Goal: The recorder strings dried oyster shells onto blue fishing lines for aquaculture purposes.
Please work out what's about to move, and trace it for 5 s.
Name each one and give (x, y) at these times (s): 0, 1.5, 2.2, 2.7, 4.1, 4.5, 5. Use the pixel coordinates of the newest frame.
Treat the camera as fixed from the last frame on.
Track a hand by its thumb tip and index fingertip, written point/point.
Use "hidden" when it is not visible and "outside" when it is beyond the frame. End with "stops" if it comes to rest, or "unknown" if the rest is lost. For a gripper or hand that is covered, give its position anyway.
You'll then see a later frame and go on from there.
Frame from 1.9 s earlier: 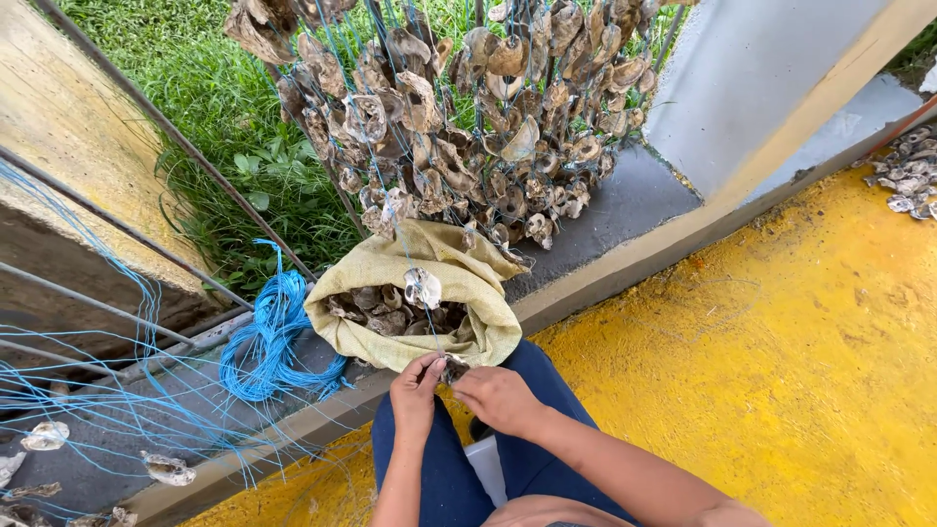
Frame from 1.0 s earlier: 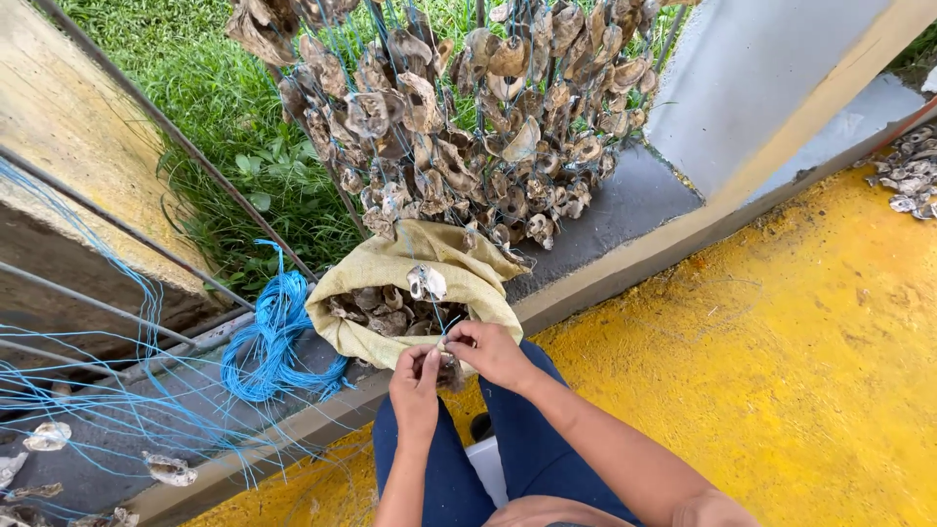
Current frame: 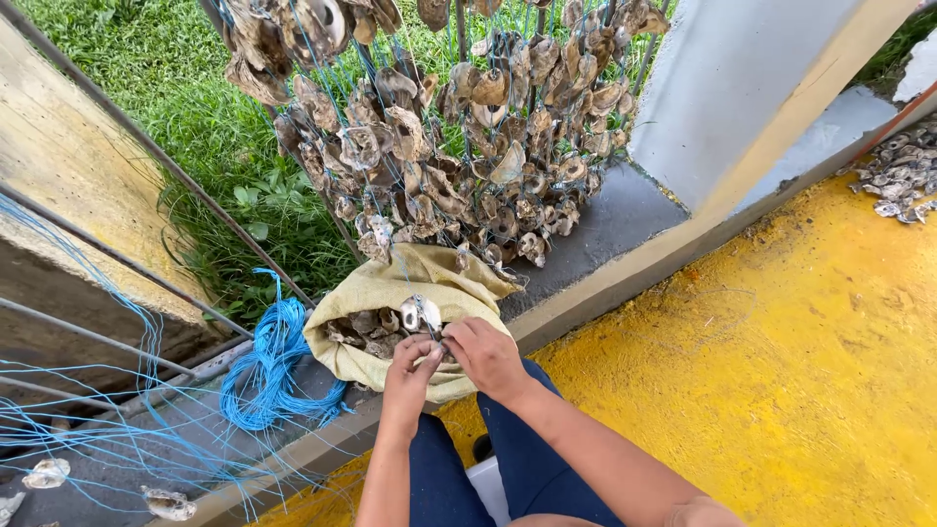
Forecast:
blue line strung with oyster shells: (420, 313) (420, 311) (421, 309) (423, 314) (446, 302) (499, 244) (466, 228)
small brown oyster shell: (435, 346) (452, 362) (455, 365) (457, 369) (493, 358) (556, 267) (536, 244)
left hand: (441, 353)/(441, 349) (448, 375)/(443, 370) (447, 371)/(439, 376) (448, 377)/(441, 384) (481, 366)/(482, 365) (462, 396)/(443, 367) (462, 400)/(444, 374)
right hand: (449, 342)/(449, 331) (459, 402)/(460, 398) (455, 408)/(461, 405) (456, 412)/(460, 403) (513, 390)/(519, 388) (583, 303)/(586, 309) (496, 180)/(493, 174)

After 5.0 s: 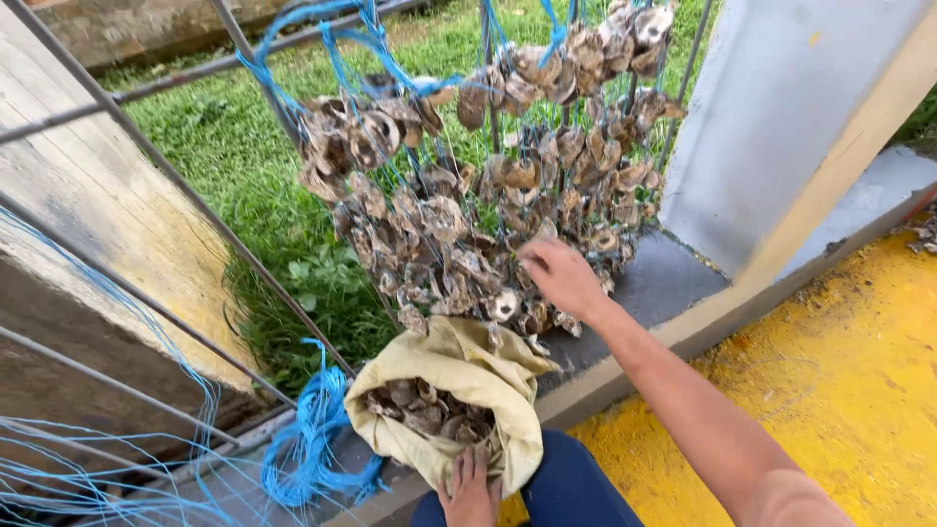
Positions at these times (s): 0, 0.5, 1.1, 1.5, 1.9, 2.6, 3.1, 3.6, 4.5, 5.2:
blue fishing line strand: hidden (372, 53) (364, 82) (401, 200) (403, 217) (393, 221) (338, 176) (305, 209) (331, 279) (450, 270)
left hand: (499, 480)/(480, 451) (499, 484)/(483, 453) (496, 480)/(480, 451) (425, 321)/(438, 318) (385, 195)/(389, 200) (376, 194)/(378, 202) (336, 216)/(340, 220) (292, 254)/(298, 259) (327, 417)/(334, 417) (398, 481)/(411, 476)
right hand: (526, 262)/(523, 256) (375, 86)/(369, 84) (386, 109)/(394, 116) (427, 252)/(431, 256) (422, 263)/(429, 267) (430, 247)/(426, 254) (454, 187)/(444, 203) (535, 193)/(533, 193) (598, 260)/(600, 260) (554, 367)/(550, 358)

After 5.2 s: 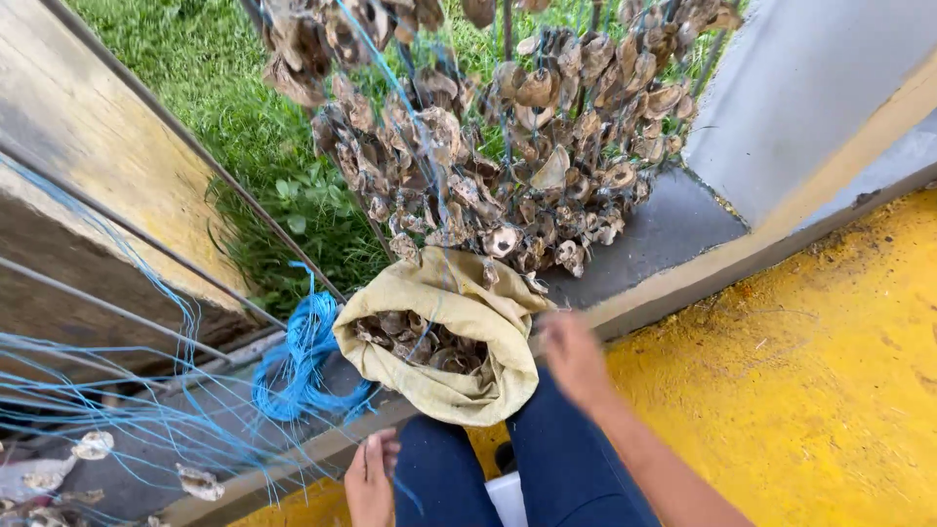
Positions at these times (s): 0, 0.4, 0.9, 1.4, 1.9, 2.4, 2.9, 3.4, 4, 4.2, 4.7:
pale yellow sack of shells: (436, 337) (436, 337) (421, 350) (419, 347) (403, 356) (379, 365) (384, 353) (415, 323) (418, 333) (415, 333) (419, 325)
blue fishing line strand: (439, 220) (253, 187) hidden hidden hidden hidden hidden (610, 248) (552, 123) (647, 180) (606, 248)
left hand: (376, 437)/(391, 432) (454, 409)/(482, 403) (412, 399)/(426, 391) (445, 410)/(431, 393) (443, 412)/(430, 390) (424, 419)/(430, 403) (434, 416)/(428, 396) (431, 390)/(414, 376) (403, 355)/(402, 342) (385, 317)/(384, 300) (369, 302)/(369, 283)
right hand: (546, 333)/(542, 322) (473, 451)/(460, 431) (460, 382)/(478, 331) (468, 310)/(493, 282) (416, 330)/(421, 323) (373, 404)/(365, 395) (382, 344)/(388, 335) (487, 261)/(482, 244) (481, 295)/(499, 247) (445, 296)/(452, 265) (464, 295)/(439, 266)

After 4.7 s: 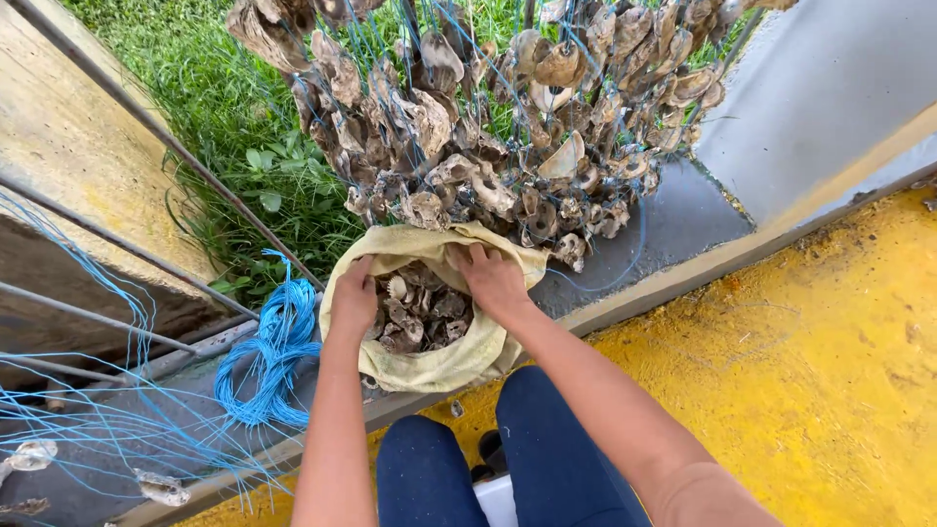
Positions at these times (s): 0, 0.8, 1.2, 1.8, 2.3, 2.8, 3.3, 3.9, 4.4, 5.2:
pale yellow sack of shells: (427, 307) (450, 344) stops
blue fishing line strand: (641, 234) (635, 220) (620, 219) (676, 207) (670, 279) (655, 278) (648, 279) (606, 311) (494, 347) (385, 293)
round pale oyster shell: hidden hidden (442, 357) (427, 370) (412, 377) (412, 380) (435, 398) (439, 385) (537, 314) outside
left hand: (368, 276)/(369, 255) (459, 336)/(443, 324) (434, 355)/(435, 342) (407, 364)/(422, 348) (388, 376)/(397, 351) (390, 379)/(402, 355) (414, 385)/(413, 359) (437, 385)/(437, 377) (357, 443)/(367, 432) (393, 465)/(395, 464)
right hand: (477, 276)/(451, 243) (487, 328)/(485, 320) (467, 349)/(459, 338) (469, 379)/(461, 348) (478, 414)/(477, 402) (457, 419)/(462, 410) (454, 404)/(461, 392) (458, 410)/(467, 392) (538, 331)/(548, 318) outside

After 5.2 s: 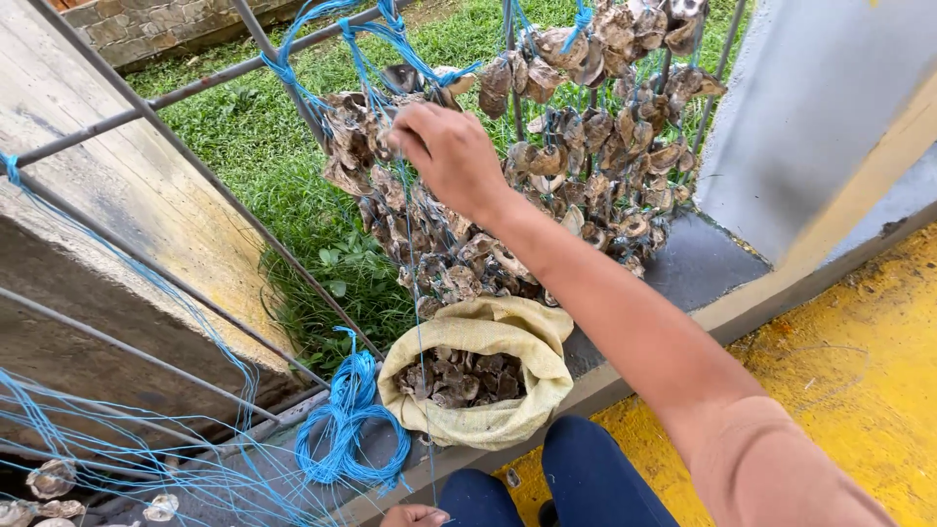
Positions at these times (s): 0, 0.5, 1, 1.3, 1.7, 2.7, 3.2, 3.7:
blue fishing line strand: (420, 337) (396, 294) (444, 230) (429, 170) (372, 289) (354, 81) (720, 97) (360, 71)
round pale oyster shell: (392, 132) (368, 107) (357, 106) (366, 111) (355, 126) (351, 119) hidden hidden
left hand: (444, 511)/(447, 513) (390, 477)/(403, 470) (343, 225)/(338, 198) (380, 142)/(379, 112) (347, 116)/(356, 113) (334, 63)/(330, 66) (347, 63)/(359, 73) (358, 69)/(362, 73)
right hand: (389, 135)/(401, 132) (361, 85)/(377, 88) (347, 81)/(365, 96) (363, 99)/(376, 109) (364, 112)/(379, 114) (358, 96)/(369, 89) (355, 69)/(349, 58) (379, 55)/(378, 46)

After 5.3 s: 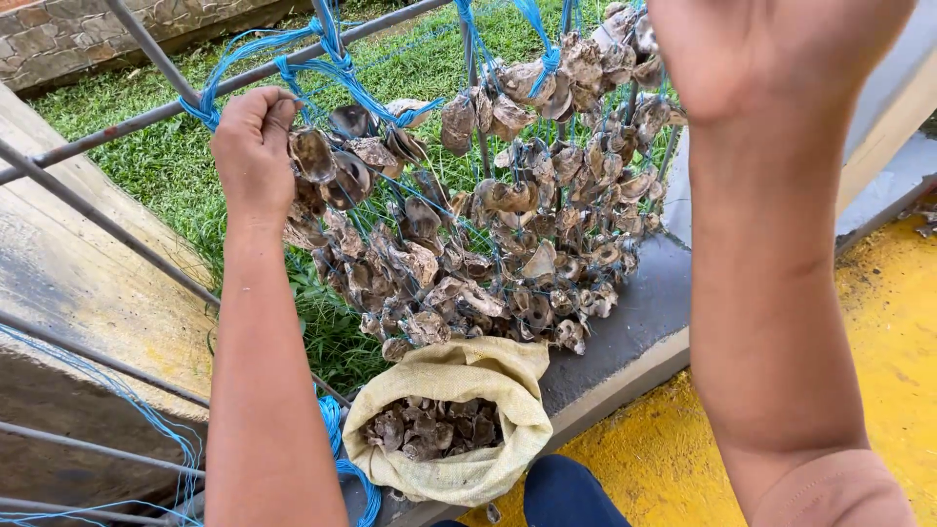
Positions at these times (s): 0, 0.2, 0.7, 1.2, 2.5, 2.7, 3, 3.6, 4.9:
blue fishing line strand: (468, 26) (596, 90) (590, 271) (499, 316) (441, 362) (444, 364) (445, 369) (447, 364) (413, 308)
round pale oyster shell: (309, 154) (314, 151) (328, 156) (319, 155) (333, 155) (334, 159) (333, 162) (327, 165) hidden
left hand: (291, 98)/(290, 98) (294, 99)/(291, 96) (310, 111)/(310, 111) (306, 138)/(306, 129) (312, 138)/(308, 131) (315, 135)/(296, 126) (316, 129)/(289, 114) (311, 129)/(281, 113) (436, 520)/(440, 520)

